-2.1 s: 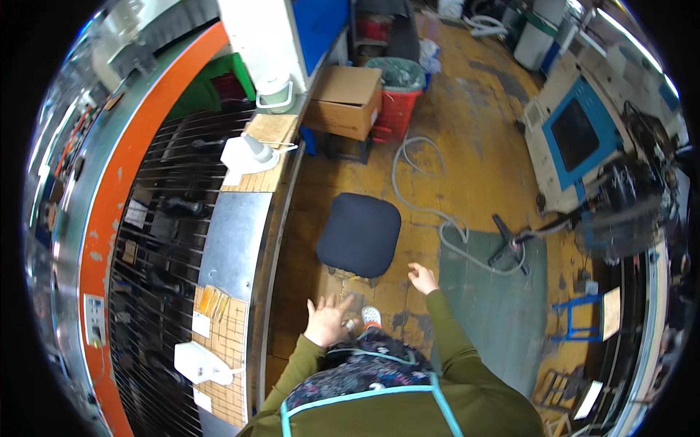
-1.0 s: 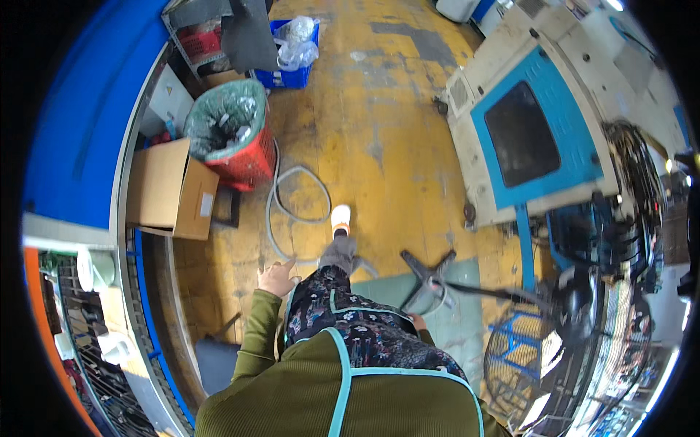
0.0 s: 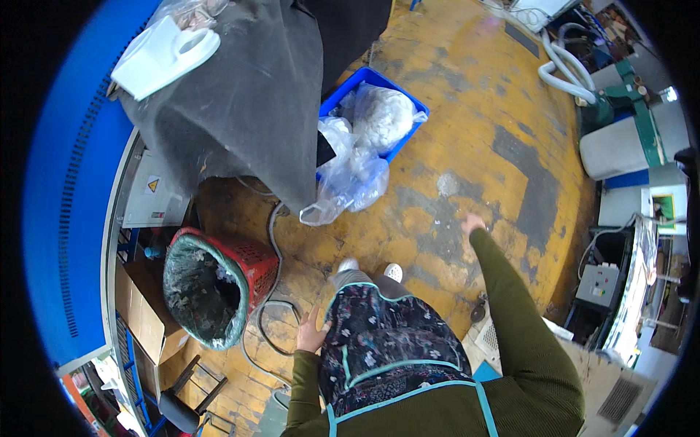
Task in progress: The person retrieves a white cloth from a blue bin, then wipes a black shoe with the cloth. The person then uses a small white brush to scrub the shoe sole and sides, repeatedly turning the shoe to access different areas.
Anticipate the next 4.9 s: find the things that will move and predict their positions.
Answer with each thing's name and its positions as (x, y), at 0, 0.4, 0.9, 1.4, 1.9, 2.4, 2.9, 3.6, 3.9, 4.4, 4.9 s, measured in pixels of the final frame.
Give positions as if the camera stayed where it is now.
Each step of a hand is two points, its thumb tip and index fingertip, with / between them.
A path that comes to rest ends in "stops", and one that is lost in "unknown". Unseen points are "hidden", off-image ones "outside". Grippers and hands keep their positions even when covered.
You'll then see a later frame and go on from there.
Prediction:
clear plastic bag: (352, 186) (354, 182) (371, 172) (395, 162) (363, 143) (366, 162) (359, 168) (372, 176) (381, 181) (388, 173) (369, 171)
bunch of white cloth scraps: hidden hidden hidden (367, 145) (367, 145) (366, 153) (366, 161) (377, 170) (400, 164) (409, 153) (397, 156)
left hand: (330, 321)/(315, 300) (348, 209)/(318, 211) (375, 204)/(372, 204) (394, 192)/(380, 187) (349, 169)/(314, 174) (385, 162)/(341, 152) (368, 166)/(323, 161) (379, 186)/(365, 169) (410, 191)/(400, 193) (390, 179)/(390, 181) (337, 163)/(347, 168)
right hand: (458, 223)/(459, 222) (357, 140)/(354, 137) (395, 138)/(394, 138) (426, 129)/(424, 113) (400, 113)/(392, 107) (352, 154)/(357, 156) (373, 161)/(366, 159) (385, 168)/(373, 161) (409, 156)/(399, 153) (411, 140)/(405, 138) (397, 146)/(392, 144)

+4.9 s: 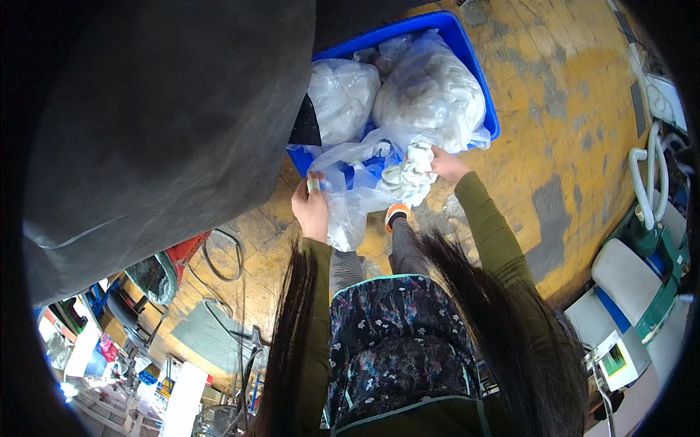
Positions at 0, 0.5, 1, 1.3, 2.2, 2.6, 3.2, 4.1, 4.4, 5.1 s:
clear plastic bag: (355, 188) (356, 187) (352, 187) (354, 189) (358, 155) (348, 170) (322, 169) stops
bunch of white cloth scraps: (410, 173) (395, 167) (369, 179) (372, 182) (423, 166) (425, 160) (416, 152) (391, 154) (350, 150) (356, 152)
folded white cloth wad: hidden hidden hidden hidden hidden hidden (337, 114) (357, 150) (317, 152) (318, 155)
left hand: (308, 174)/(322, 180) (314, 166)/(324, 166) (329, 205)/(344, 207) (319, 202)/(326, 191) (347, 151)/(342, 122) (366, 163)/(355, 156) (359, 111)/(343, 96) (376, 156)/(356, 139) (337, 150)/(332, 143) (328, 156)/(342, 147)
right hand: (416, 167)/(414, 152) (397, 163)/(391, 149) (363, 168)/(363, 160) (381, 164)/(379, 152) (437, 158)/(424, 144) (449, 146)/(432, 127) (443, 137)/(420, 113) (403, 141)/(390, 118) (387, 157)/(376, 138) (386, 149)/(389, 125)

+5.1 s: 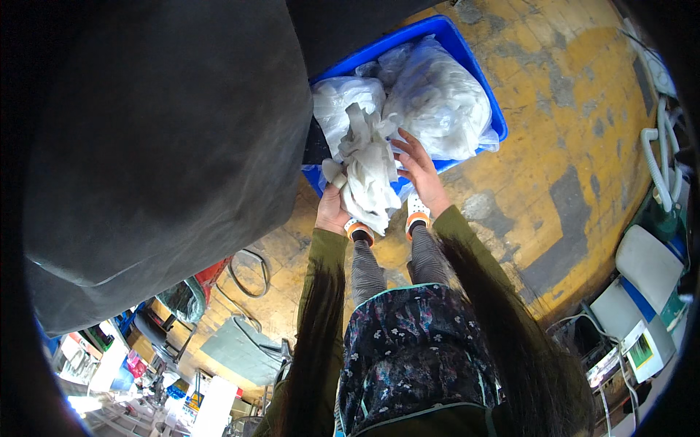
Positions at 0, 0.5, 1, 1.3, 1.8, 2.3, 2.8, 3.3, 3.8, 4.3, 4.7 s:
bunch of white cloth scraps: (369, 166) (391, 185) (352, 272) outside outside outside (188, 409) (162, 406) (143, 394) (144, 409) (144, 398)
folded white cloth wad: (332, 173) (360, 202) (351, 241) (302, 350) (268, 411) hidden hidden hidden hidden (159, 389) (157, 383)
left hand: (342, 173)/(355, 163) (396, 209)/(388, 185) (388, 248)/(370, 211) (326, 362)/(295, 326) (281, 420)/(276, 408) (252, 415)/(245, 397) (203, 389)/(196, 375) (172, 376)/(169, 369) (151, 368)/(147, 357) (157, 389)/(153, 380) (156, 384)/(152, 376)
right hand: (397, 162)/(398, 138) (432, 197)/(428, 185) (397, 226)/(390, 217) (344, 343)/(335, 336) (248, 371)/(253, 373) (220, 390)/(220, 389) (174, 352)/(176, 353) (153, 368)/(152, 367) (147, 286)/(148, 282) (147, 386)/(142, 380) (153, 382)/(145, 373)

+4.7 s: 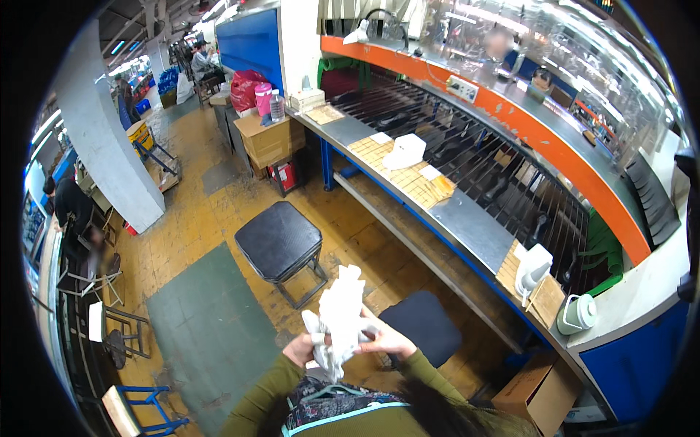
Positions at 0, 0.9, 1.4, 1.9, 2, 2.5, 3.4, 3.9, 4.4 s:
bunch of white cloth scraps: (341, 315) (350, 95) (359, 71) (360, 85) (362, 97) (360, 111) (357, 81) (357, 81) (358, 102)
folded white cloth wad: (313, 326) (333, 132) (360, 108) (360, 116) (361, 124) (354, 134) (369, 114) (367, 117) (338, 115)
left hand: (327, 341)/(341, 324) (343, 132)/(349, 134) (365, 107)/(372, 115) (361, 116)/(374, 121) (360, 124)/(372, 130) (361, 133)/(366, 136) (370, 115)/(369, 111) (367, 114)/(369, 117) (346, 112)/(350, 115)
right hand: (354, 352)/(353, 299) (396, 138)/(396, 138) (376, 114)/(370, 104) (373, 127)/(380, 131) (374, 140)/(382, 148) (362, 157)/(365, 151) (371, 113)/(379, 118) (363, 118)/(364, 120) (370, 136)/(372, 134)

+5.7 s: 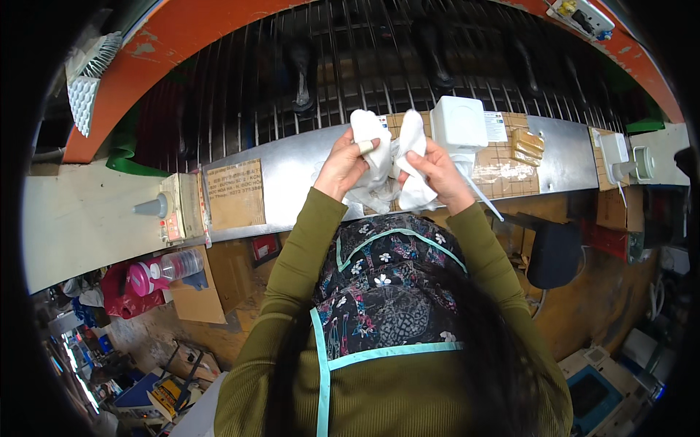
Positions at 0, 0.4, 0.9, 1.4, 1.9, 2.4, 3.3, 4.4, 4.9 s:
folded white cloth wad: (372, 142) (371, 136) (344, 136) (370, 118) (378, 109) (375, 127) (287, 134) (368, 177) (351, 126)
left hand: (373, 135)/(374, 124) (362, 122)/(374, 121) (337, 120)/(341, 118) (371, 104)/(370, 97) (369, 91)/(380, 92) (361, 107)/(373, 106) (279, 124)/(292, 114) (368, 185)/(393, 170) (354, 116)/(358, 109)
right hand: (408, 154)/(398, 145) (378, 158)/(375, 140) (405, 146)/(408, 125) (398, 158)/(402, 123) (394, 127)/(398, 112) (402, 123)/(391, 105) (405, 171)/(392, 161) (442, 178)/(437, 167) (452, 147)/(444, 103)

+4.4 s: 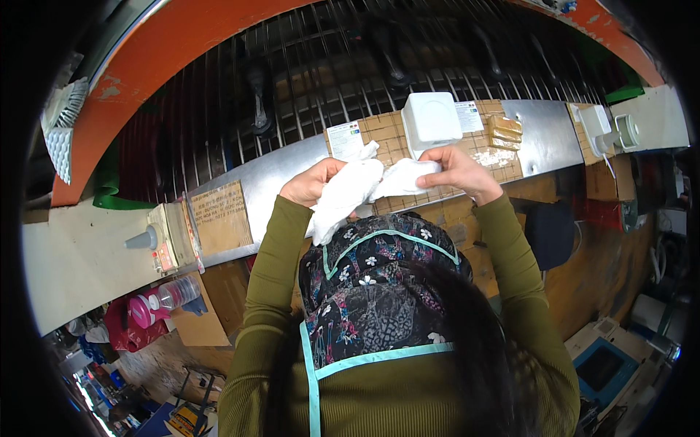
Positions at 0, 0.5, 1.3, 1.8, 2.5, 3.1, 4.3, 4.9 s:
bunch of white cloth scraps: (366, 191) (366, 191) (366, 191) (366, 191) (330, 187) (323, 177) (328, 179) (336, 178)
folded white cloth wad: (345, 191) (323, 142) (355, 144) (342, 136) (300, 228) (326, 215) stops
left hand: (345, 199)/(369, 180) (324, 131)/(328, 123) (344, 123)/(352, 122) (331, 118)/(337, 111) (306, 223)/(312, 207) (335, 217)/(337, 196) (334, 205)/(329, 192) (342, 201)/(333, 184)
right hand: (418, 181)/(413, 171) (423, 149)/(409, 106) (370, 168)/(373, 112) (354, 162)/(369, 112) (334, 178)/(329, 160) (334, 182)/(335, 175) (335, 172)/(339, 169) (354, 188)/(348, 158)

